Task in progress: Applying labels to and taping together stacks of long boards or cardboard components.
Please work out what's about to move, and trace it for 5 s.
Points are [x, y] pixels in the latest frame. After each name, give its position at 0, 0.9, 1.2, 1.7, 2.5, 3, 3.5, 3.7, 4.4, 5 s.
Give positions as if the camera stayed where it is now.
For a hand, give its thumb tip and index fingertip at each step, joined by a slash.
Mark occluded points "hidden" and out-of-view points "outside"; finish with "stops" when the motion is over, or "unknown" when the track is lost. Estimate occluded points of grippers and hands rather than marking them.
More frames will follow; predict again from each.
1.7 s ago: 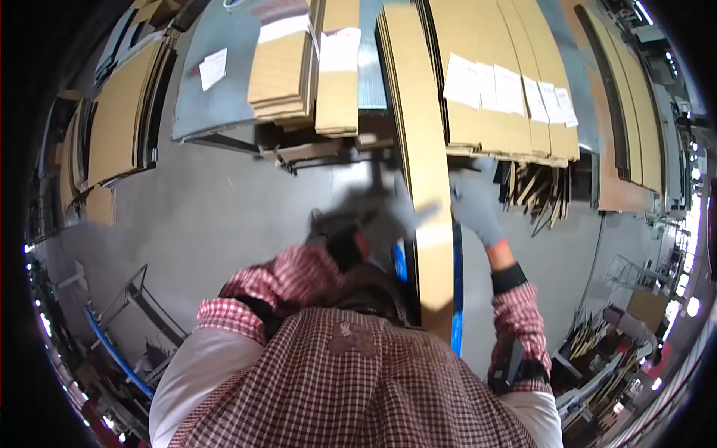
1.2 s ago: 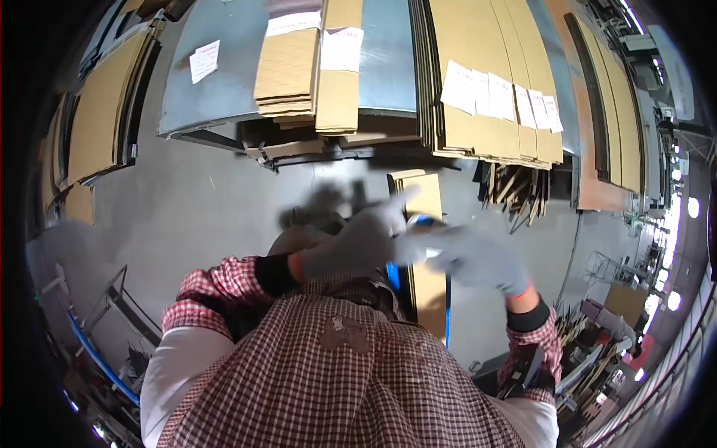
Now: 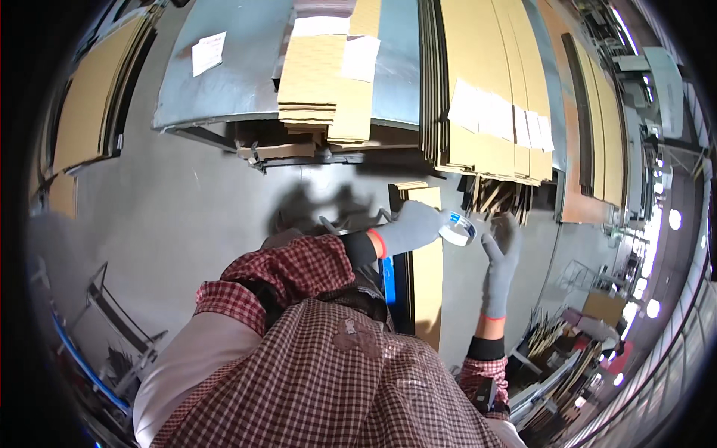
bundle of long cardboard strips: [423, 274] [401, 327] [392, 363] [297, 323] [413, 327] [595, 210] [392, 2] outside [372, 5] [372, 5]
roll of white tape: [456, 228] [367, 379] hidden hidden hidden hidden hidden [384, 137] [444, 235] [508, 120]
left hand: [441, 227]/[438, 217] [366, 240]/[392, 236] [298, 282]/[333, 273] [285, 331]/[304, 305] [362, 375]/[385, 344] [522, 15]/[553, 54] outside [283, 11]/[305, 24] [445, 177]/[450, 114] [444, 112]/[428, 99]
right hand: [475, 228]/[485, 212] [393, 389]/[388, 371] [404, 392]/[416, 386] [295, 332]/[331, 313] [606, 408]/[620, 405] [537, 397]/[551, 392] [350, 131]/[395, 131] [338, 138]/[355, 122] [434, 235]/[436, 239] [491, 130]/[491, 128]

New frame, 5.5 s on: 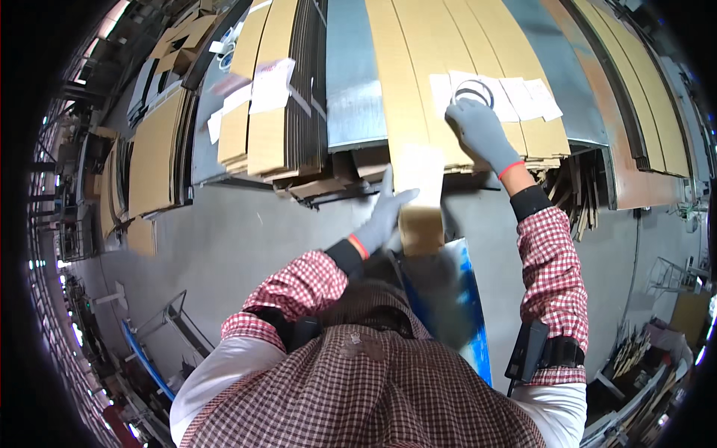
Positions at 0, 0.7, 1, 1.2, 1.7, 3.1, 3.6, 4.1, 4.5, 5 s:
bundle of long cardboard strips: [407, 112] [381, 144] [326, 157] [326, 157] [355, 143] [427, 186] [423, 178] [410, 187] [408, 184] [414, 178]
roll of white tape: [473, 97] [473, 235] [419, 259] [441, 203] [388, 227] hidden [483, 222] [390, 238] [463, 243] [446, 246]
left hand: [415, 191]/[399, 166] [395, 261]/[380, 217] [365, 267]/[376, 244] [371, 225]/[372, 212] [381, 240]/[384, 228] [439, 230]/[429, 203] [380, 243]/[386, 229] [383, 245]/[388, 238] [444, 244]/[445, 233] [458, 245]/[450, 235]
right hand: [457, 119]/[455, 116] [469, 255]/[451, 237] [433, 272]/[406, 251] [443, 206]/[433, 203] [412, 240]/[442, 201] [463, 237]/[462, 232] [469, 231]/[465, 221] [414, 246]/[439, 209] [439, 256]/[447, 232] [475, 218]/[477, 221]

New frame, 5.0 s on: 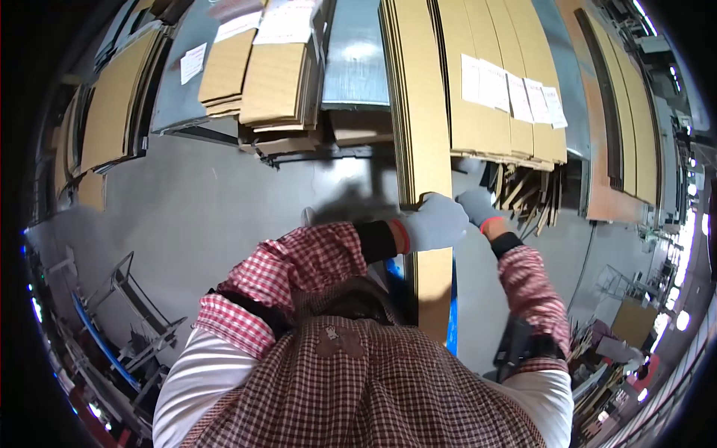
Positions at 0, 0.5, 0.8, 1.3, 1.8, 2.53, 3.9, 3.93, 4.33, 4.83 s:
bundle of long cardboard strips: [427, 157] [429, 249] [432, 276] [432, 276] [425, 285] [433, 269] [360, 312] [340, 309] [332, 354] [460, 405]
roll of white tape: [445, 231] [429, 233] [419, 234] [385, 227] [362, 223] hidden hidden hidden [379, 336] hidden
left hand: [454, 231]/[446, 220] [431, 242]/[425, 217] [408, 263]/[406, 237] [403, 224]/[399, 228] [368, 237]/[379, 224] [441, 224]/[450, 211] [333, 294]/[355, 290] [324, 286]/[348, 287] [337, 333]/[345, 326] [343, 434]/outside
right hand: [460, 204]/[460, 207] [448, 233]/[449, 232] [441, 258]/[413, 245] [421, 202]/[419, 194] [413, 228]/[446, 192] [448, 204]/[447, 200] [335, 320]/[354, 307] [331, 317]/[359, 302] [331, 341]/[367, 331] [476, 432]/[523, 426]

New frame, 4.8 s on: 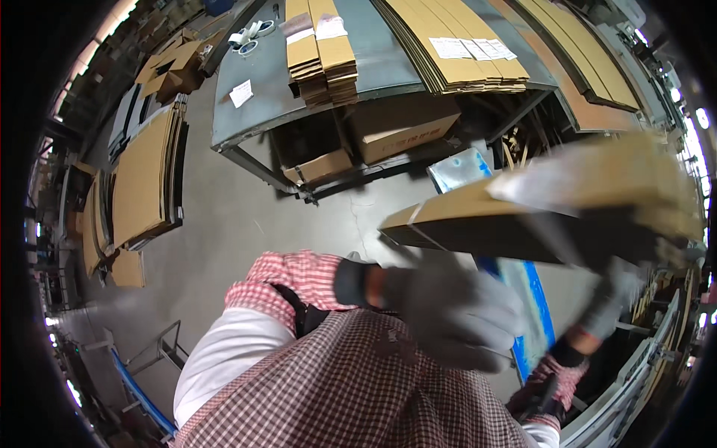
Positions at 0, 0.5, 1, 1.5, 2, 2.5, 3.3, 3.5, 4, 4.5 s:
bundle of long cardboard strips: [555, 207] [567, 193] [419, 61] [352, 27] [352, 38] stops
bundle of long cardboard strips: [423, 36] [423, 36] [423, 36] [423, 36] [426, 10] [431, 19] [421, 19] [420, 21] [443, 60] [440, 72]
roll of white tape: hidden hidden hidden [403, 120] [488, 162] [469, 47] [469, 53] [469, 52] [497, 67] [499, 141]
left hand: [459, 345]/[505, 338] [525, 192]/[552, 208] [395, 122]/[406, 131] [326, 183]/[332, 186] [437, 56]/[430, 58] [437, 66]/[434, 73] [435, 62]/[419, 61] [430, 67]/[417, 65] [469, 132]/[449, 121] [472, 144]/[459, 136]
right hand: [595, 260]/[630, 241] [585, 375]/[598, 385] [467, 188]/[505, 177] [380, 120]/[393, 109] [482, 163]/[487, 167] [462, 60]/[458, 57] [465, 68]/[459, 61] [465, 67]/[459, 61] [490, 83]/[483, 73] [488, 153]/[486, 152]

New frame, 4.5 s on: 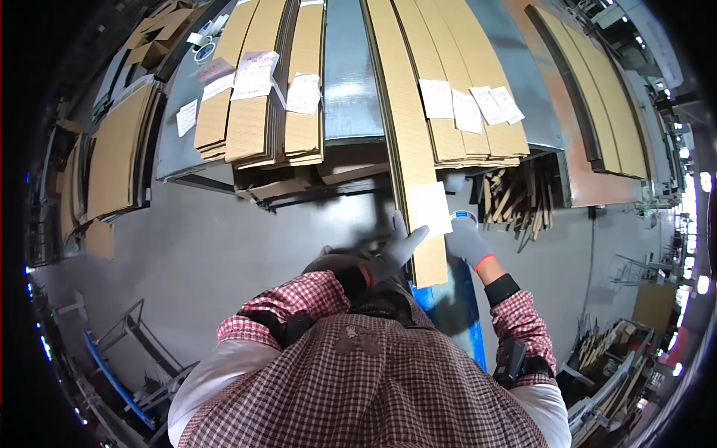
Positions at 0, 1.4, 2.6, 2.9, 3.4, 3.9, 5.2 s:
bundle of long cardboard strips: [408, 134] [411, 137] [425, 168] [421, 172] [434, 183] [427, 177] [443, 270]
roll of white tape: [463, 221] [375, 227] [443, 219] [464, 217] [461, 240] [458, 259] [465, 213]
left hand: [424, 231]/[414, 211] [389, 224]/[398, 226] [442, 224]/[435, 205] [431, 225]/[427, 193] [420, 241]/[410, 237] [431, 242]/[437, 231] [437, 242]/[421, 212]
right hand: [445, 234]/[444, 229] [420, 238]/[447, 203] [458, 240]/[460, 238] [461, 229]/[453, 224] [434, 210]/[428, 205] [423, 239]/[450, 203] [457, 232]/[453, 227]

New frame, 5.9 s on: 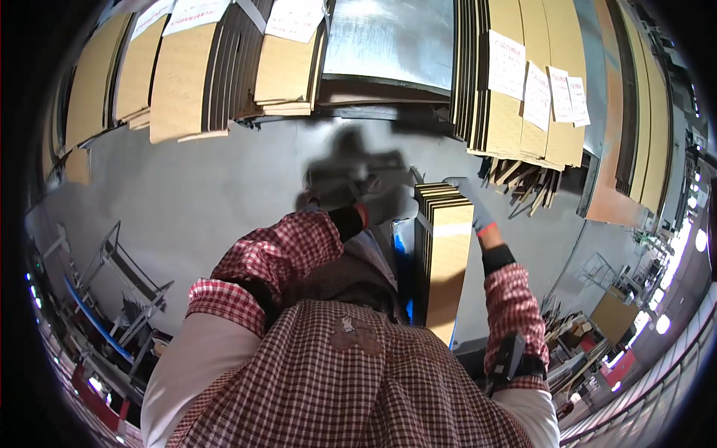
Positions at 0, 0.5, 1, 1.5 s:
bundle of long cardboard strips: [444, 263] [429, 285] [437, 267] [432, 270]
roll of white tape: [468, 239] [458, 274] [482, 239] [498, 214]
left hand: [408, 204]/[405, 207] [430, 246]/[439, 241] [459, 225]/[470, 211] [440, 245]/[444, 240]
right hand: [444, 192]/[443, 186] [424, 231]/[468, 200] [472, 213]/[478, 206] [490, 214]/[490, 210]

